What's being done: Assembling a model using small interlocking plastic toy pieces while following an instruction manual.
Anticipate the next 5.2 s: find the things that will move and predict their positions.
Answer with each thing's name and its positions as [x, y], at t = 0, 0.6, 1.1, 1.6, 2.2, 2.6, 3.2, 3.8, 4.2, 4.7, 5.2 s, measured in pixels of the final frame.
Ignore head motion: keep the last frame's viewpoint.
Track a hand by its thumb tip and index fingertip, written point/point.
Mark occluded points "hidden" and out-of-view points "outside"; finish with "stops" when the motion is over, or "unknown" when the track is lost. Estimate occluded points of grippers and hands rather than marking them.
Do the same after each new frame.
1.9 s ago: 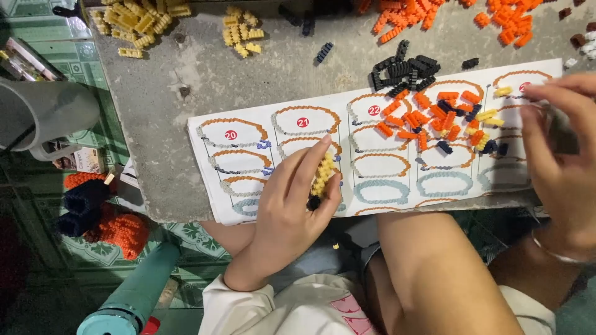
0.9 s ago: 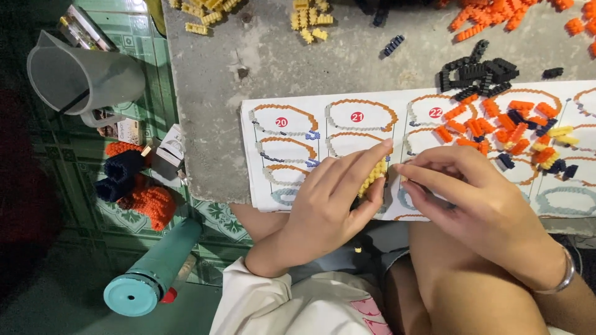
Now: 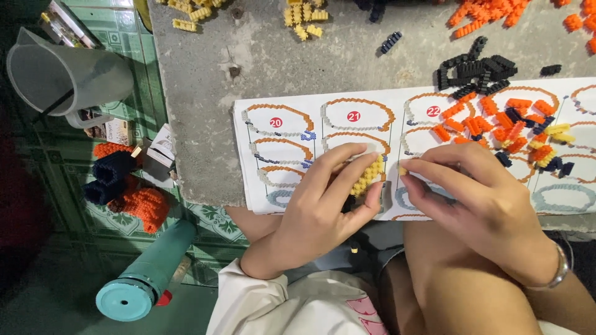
yellow and black brick assembly: [363, 181] [363, 180] [361, 181] [359, 180] [359, 188] [366, 187] [367, 193] [362, 186] [360, 184] stops
small yellow brick: [403, 170] [383, 163] [381, 165] [381, 164] hidden hidden hidden hidden hidden hidden hidden
tiny brick: hidden hidden hidden hidden hidden hidden hidden hidden hidden [397, 184] [394, 172]
left hand: [373, 187]/[371, 152] [369, 186]/[371, 153] [367, 187]/[368, 153] [366, 187]/[369, 156] [367, 190]/[372, 159] [369, 193]/[380, 157] [373, 193]/[388, 168] [370, 190]/[377, 160] [367, 190]/[375, 157] [364, 188]/[369, 158] [362, 188]/[367, 158]
right hand: [412, 183]/[409, 163] [394, 173]/[390, 153] [393, 172]/[390, 155] [393, 172]/[388, 156] [404, 201]/[384, 165] [462, 193]/[457, 173] outside [489, 194]/[496, 171] [407, 197]/[398, 176] [408, 193]/[405, 177] [405, 188]/[401, 170]

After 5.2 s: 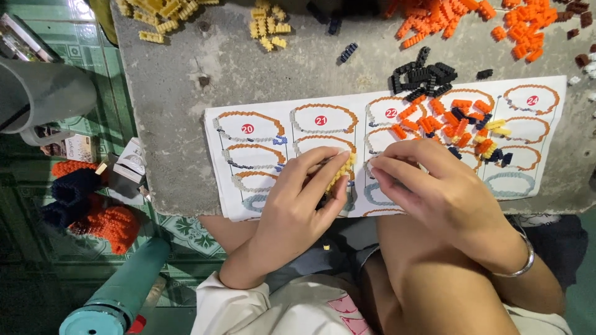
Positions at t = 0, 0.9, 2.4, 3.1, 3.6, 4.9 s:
yellow and black brick assembly: [336, 178] [333, 175] [331, 182] [322, 181] [324, 179] [321, 158]
tiny brick: [370, 165] [352, 157] hidden hidden hidden hidden
small yellow brick: hidden [477, 150] [477, 150] [477, 150] [477, 150] [495, 175]
left hand: [342, 182]/[345, 153] [335, 182]/[338, 152] [334, 189]/[340, 152] [368, 224]/[369, 211] [380, 199]/[379, 191] [353, 193]/[361, 173]
right hand: [380, 179]/[376, 162] [364, 165]/[359, 150] [360, 173]/[365, 166] [385, 216]/[372, 185] [515, 175]/[515, 157] [498, 179]/[500, 167]

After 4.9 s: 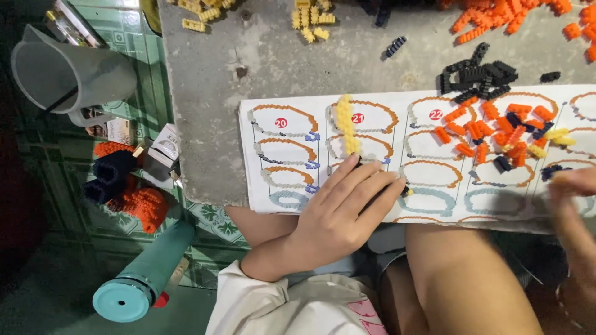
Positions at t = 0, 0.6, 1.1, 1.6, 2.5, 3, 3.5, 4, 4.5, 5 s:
yellow and black brick assembly: [355, 156] [357, 154] [355, 153] [354, 150] [357, 147] [360, 145] [360, 146] [357, 145] [361, 145] [367, 141]
small yellow brick: [556, 189] [433, 183] [435, 186] [421, 190] [409, 187] [405, 184] [400, 183] hidden hidden hidden
left hand: [387, 197]/[398, 176] [391, 188]/[397, 174] [389, 185]/[399, 171] [387, 192]/[393, 177] [385, 195]/[390, 181] [384, 197]/[389, 184] [384, 199]/[388, 188] [392, 194]/[394, 180] [394, 190]/[402, 178] [396, 192]/[404, 175]
right hand: [553, 192]/[556, 179] [434, 210]/[436, 187] [440, 207]/[434, 182] [429, 210]/[414, 185] [419, 209]/[407, 186] [419, 211]/[408, 187] [430, 225]/[409, 196] [553, 207]/[547, 184] [526, 172]/[551, 149] [436, 194]/[441, 175]

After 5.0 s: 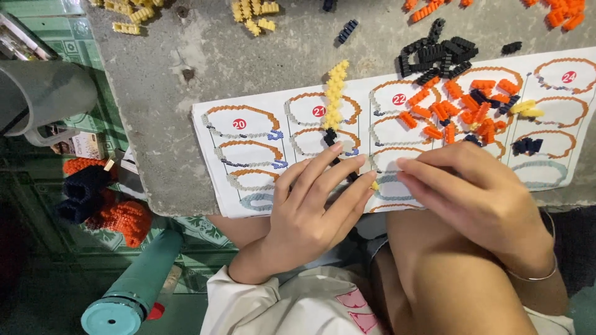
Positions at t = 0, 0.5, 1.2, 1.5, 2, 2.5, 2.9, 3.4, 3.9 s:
right hand: [408, 182]/[409, 163] [415, 188]/[404, 163] [396, 203]/[387, 179] [395, 203]/[384, 178] [393, 201]/[382, 177] [395, 206]/[386, 185] [400, 199]/[385, 173] [405, 203]/[390, 168] [394, 196]/[385, 175]

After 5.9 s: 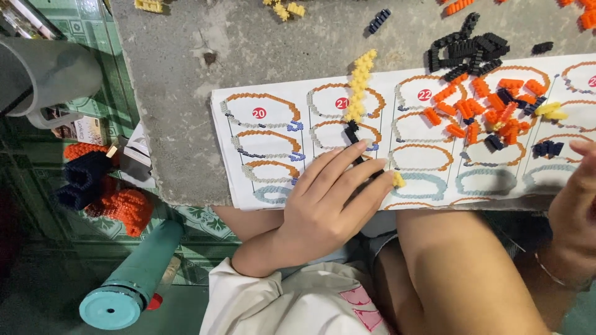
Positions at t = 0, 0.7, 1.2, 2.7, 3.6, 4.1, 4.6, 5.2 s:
yellow and black brick assembly: [351, 129] [350, 127] [347, 125] [347, 123] [346, 122] [345, 122] stops
small yellow brick: [556, 115] [555, 113] [430, 180] [404, 180] [398, 175] [398, 178] hidden hidden
right hand: [592, 157]/[570, 146] [545, 129]/[573, 116] [432, 206]/[426, 175] [413, 196]/[406, 173] [422, 209]/[406, 183] [423, 198]/[416, 183] [445, 196]/[438, 188] [448, 201]/[446, 186]

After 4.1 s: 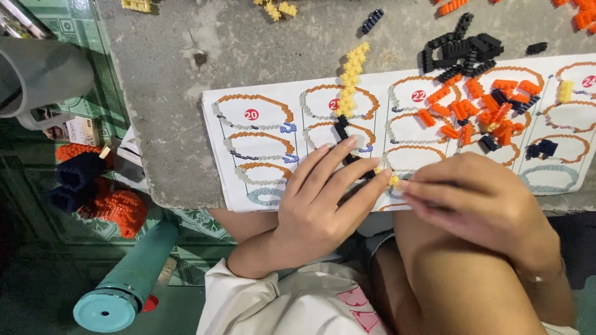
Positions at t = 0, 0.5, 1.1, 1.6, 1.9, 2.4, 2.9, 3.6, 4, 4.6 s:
small yellow brick: [564, 91] [564, 91] [564, 91] [564, 91] [564, 91] [441, 186] hidden hidden [419, 168] [408, 186]
left hand: [375, 183]/[384, 168] [378, 182]/[377, 171] [381, 185]/[377, 171] [398, 195]/[385, 168] [391, 190]/[382, 172] stops
right hand: [421, 201]/[413, 186] [443, 198]/[435, 190] [446, 203]/[443, 188] unknown

